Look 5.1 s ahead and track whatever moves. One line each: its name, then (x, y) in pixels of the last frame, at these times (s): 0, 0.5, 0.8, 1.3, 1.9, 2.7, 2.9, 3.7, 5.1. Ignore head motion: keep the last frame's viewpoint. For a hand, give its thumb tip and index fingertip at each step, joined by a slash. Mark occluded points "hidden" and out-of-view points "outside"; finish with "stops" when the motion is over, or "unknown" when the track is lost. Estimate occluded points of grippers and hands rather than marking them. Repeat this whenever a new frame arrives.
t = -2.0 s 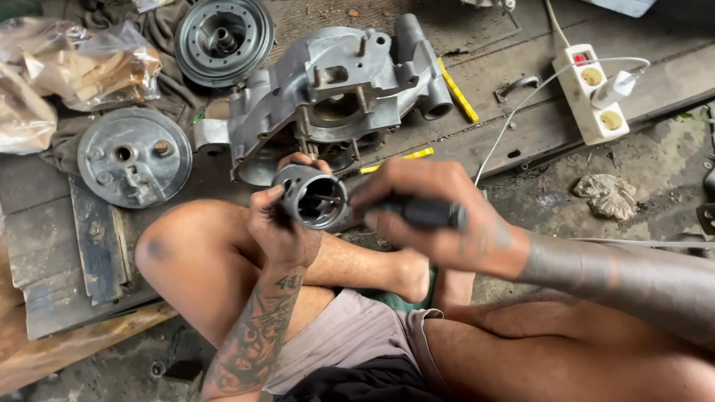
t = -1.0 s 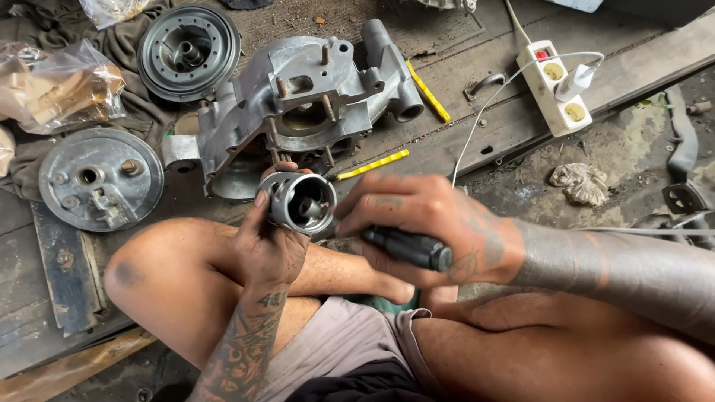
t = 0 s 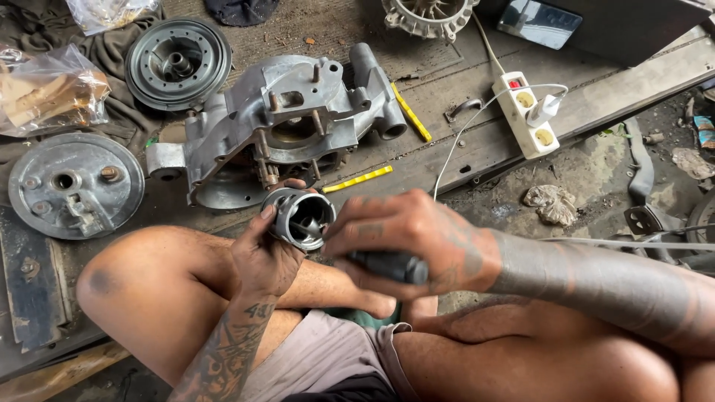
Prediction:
black-handled scraping tool: (374, 261) (369, 258) (370, 252) (375, 247) (372, 228) (366, 231) (356, 266) (357, 262) (366, 233)
left hand: (271, 210)/(298, 183) (270, 205)/(293, 182) (270, 207)/(294, 181) (270, 207)/(293, 183) (270, 201)/(297, 182) (279, 198)/(308, 191) (277, 196)/(305, 191) (278, 200)/(307, 193) (271, 196)/(301, 189)
right hand: (350, 267)/(330, 255) (351, 268)/(329, 256) (352, 259)/(328, 252) (351, 257)/(330, 247) (353, 241)/(336, 224) (340, 246)/(323, 227) (338, 280)/(313, 264) (347, 276)/(320, 262) (346, 246)/(337, 233)

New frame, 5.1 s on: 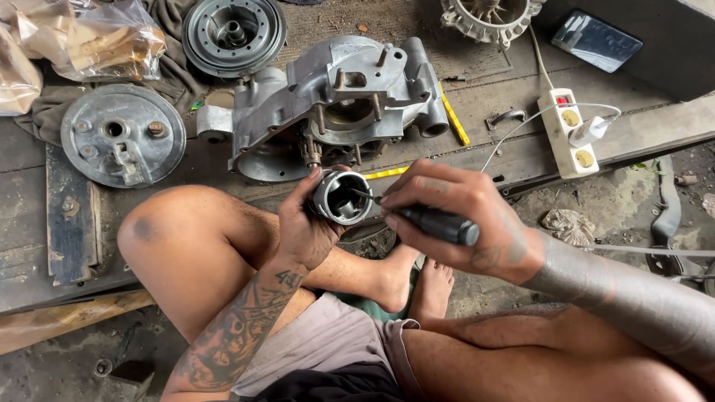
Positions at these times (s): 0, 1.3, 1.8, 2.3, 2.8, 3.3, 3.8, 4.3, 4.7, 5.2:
black-handled scraping tool: (419, 217) (417, 226) (409, 251) (412, 249) (425, 237) (418, 240) (415, 261) (421, 259) stops
left hand: (313, 171)/(342, 169) (314, 173)/(341, 170) (317, 174)/(340, 171) (317, 176)/(342, 172) (312, 184)/(343, 171) (307, 182)/(338, 171) (314, 180)/(342, 169) (315, 179)/(343, 170) (316, 177)/(343, 166) (327, 183)/(348, 170)
right hand: (396, 226)/(390, 212) (389, 232)/(383, 210) (384, 264)/(376, 252) (387, 261)/(376, 245) (391, 249)/(382, 238) (391, 254)/(380, 245) (395, 272)/(379, 255) (398, 270)/(380, 250) (394, 258)/(385, 243) (411, 267)/(389, 245)

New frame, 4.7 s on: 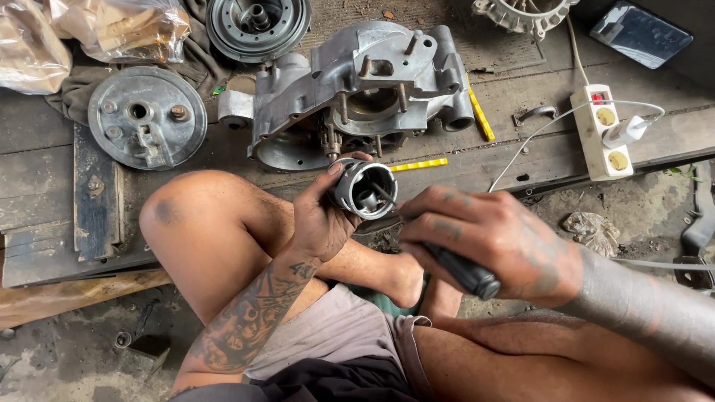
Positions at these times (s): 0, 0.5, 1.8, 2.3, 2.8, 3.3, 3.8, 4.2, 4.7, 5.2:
gray metal piston: (364, 188) (372, 192) (378, 196) (376, 201) (366, 195) (362, 199) (365, 192) stops
black-handled scraping tool: (445, 256) (447, 256) (470, 269) (461, 262) (446, 255) (451, 256) (440, 265) (443, 260) (451, 229) (443, 256)
left hand: (336, 167)/(364, 157) (347, 174)/(369, 161) (350, 171)/(377, 169) (355, 176)/(378, 168) (344, 173)/(367, 165) (337, 169)/(363, 160) (343, 170)/(364, 160) (348, 176)/(366, 164) (344, 173)/(364, 161) (340, 174)/(360, 162)
right hand: (415, 253)/(407, 237) (432, 263)/(410, 240) (468, 322)/(429, 260) (439, 264)/(421, 242) (445, 278)/(420, 241) (432, 263)/(418, 244) (418, 268)/(413, 247) (415, 266)/(406, 251) (431, 234)/(412, 220) (420, 265)/(404, 253)

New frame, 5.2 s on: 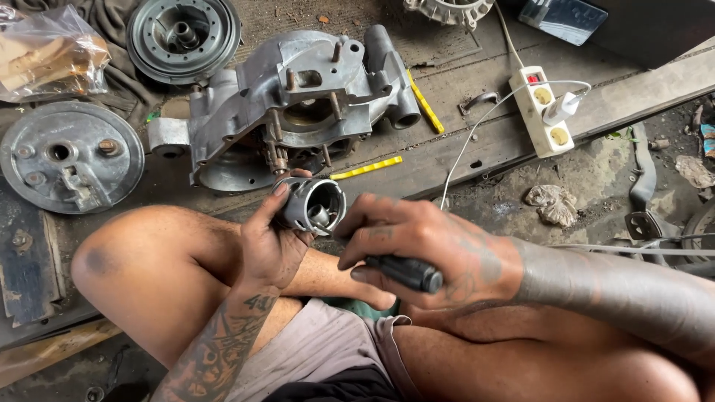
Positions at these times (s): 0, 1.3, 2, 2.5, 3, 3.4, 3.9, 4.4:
gray metal piston: (314, 204) (312, 201) (311, 204) (312, 205) (315, 211) (312, 209) (300, 217) (302, 224)
black-handled scraping tool: (389, 265) (388, 229) (387, 241) (383, 253) (399, 234) (400, 235) (395, 247) (403, 240)
left hand: (284, 190)/(305, 174) (279, 187)/(301, 173) (282, 188)/(302, 173) (284, 191)/(304, 176) (287, 195)/(308, 179) (284, 194)/(303, 176) (265, 193)/(297, 179) (271, 200)/(302, 184)
right hand: (367, 277)/(349, 268) (373, 247)/(353, 238) (365, 263)/(348, 248) (366, 274)/(339, 262) (365, 256)/(359, 245) (367, 257)/(353, 247) (370, 267)/(350, 257) (370, 257)/(358, 246)

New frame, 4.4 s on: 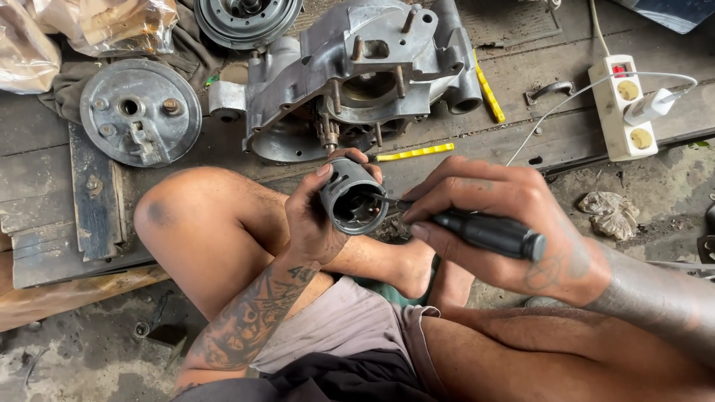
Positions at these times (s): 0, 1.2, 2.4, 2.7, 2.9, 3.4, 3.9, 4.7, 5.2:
gray metal piston: (353, 198) (356, 202) (358, 206) (357, 203) (357, 204) (351, 204) (356, 198) (348, 204) (355, 214)
black-handled scraping tool: (464, 223) (502, 228) (500, 217) (495, 195) (494, 226) (481, 248) (480, 250) (497, 242) (502, 249)
left hand: (326, 169)/(357, 157) (322, 178)/(356, 158) (328, 178)/(360, 165) (329, 179)/(358, 162) (327, 179)/(358, 161) (319, 178)/(355, 162) (324, 175)/(351, 154) (311, 180)/(344, 159) (327, 187)/(361, 175)
right hand: (425, 237)/(415, 224) (445, 235)/(440, 222) (448, 230)/(445, 217) (454, 210)/(445, 205) (442, 235)/(438, 222) (434, 257)/(429, 241) (430, 255)/(428, 233) (446, 252)/(448, 237) (434, 262)/(448, 247)

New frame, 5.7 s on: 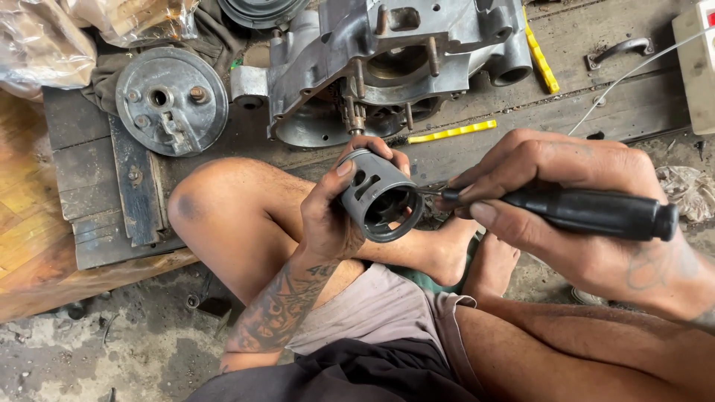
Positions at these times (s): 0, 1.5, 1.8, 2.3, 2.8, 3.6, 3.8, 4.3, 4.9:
gray metal piston: (380, 197) (381, 198) (386, 193) (378, 189) (371, 183) (368, 178) (368, 179) (373, 187) (385, 192)
black-handled scraping tool: (547, 207) (542, 247) (519, 286) (540, 204) (535, 224) (518, 247) (532, 229) (546, 251) (546, 263)
left hand: (349, 167)/(385, 152) (358, 162)/(396, 156) (360, 160)/(394, 152) (349, 153)/(386, 146) (338, 153)/(373, 136) (331, 149)/(365, 128) (330, 149)/(366, 129) (335, 157)/(371, 136) (350, 164)/(387, 145)
right hand: (482, 223)/(476, 214) (491, 268)/(484, 249) (477, 281)/(459, 260) (481, 215)/(481, 207) (479, 228)/(480, 217) (466, 249)/(458, 222) (476, 234)/(481, 221) (486, 253)/(484, 236) (477, 275)/(476, 249)

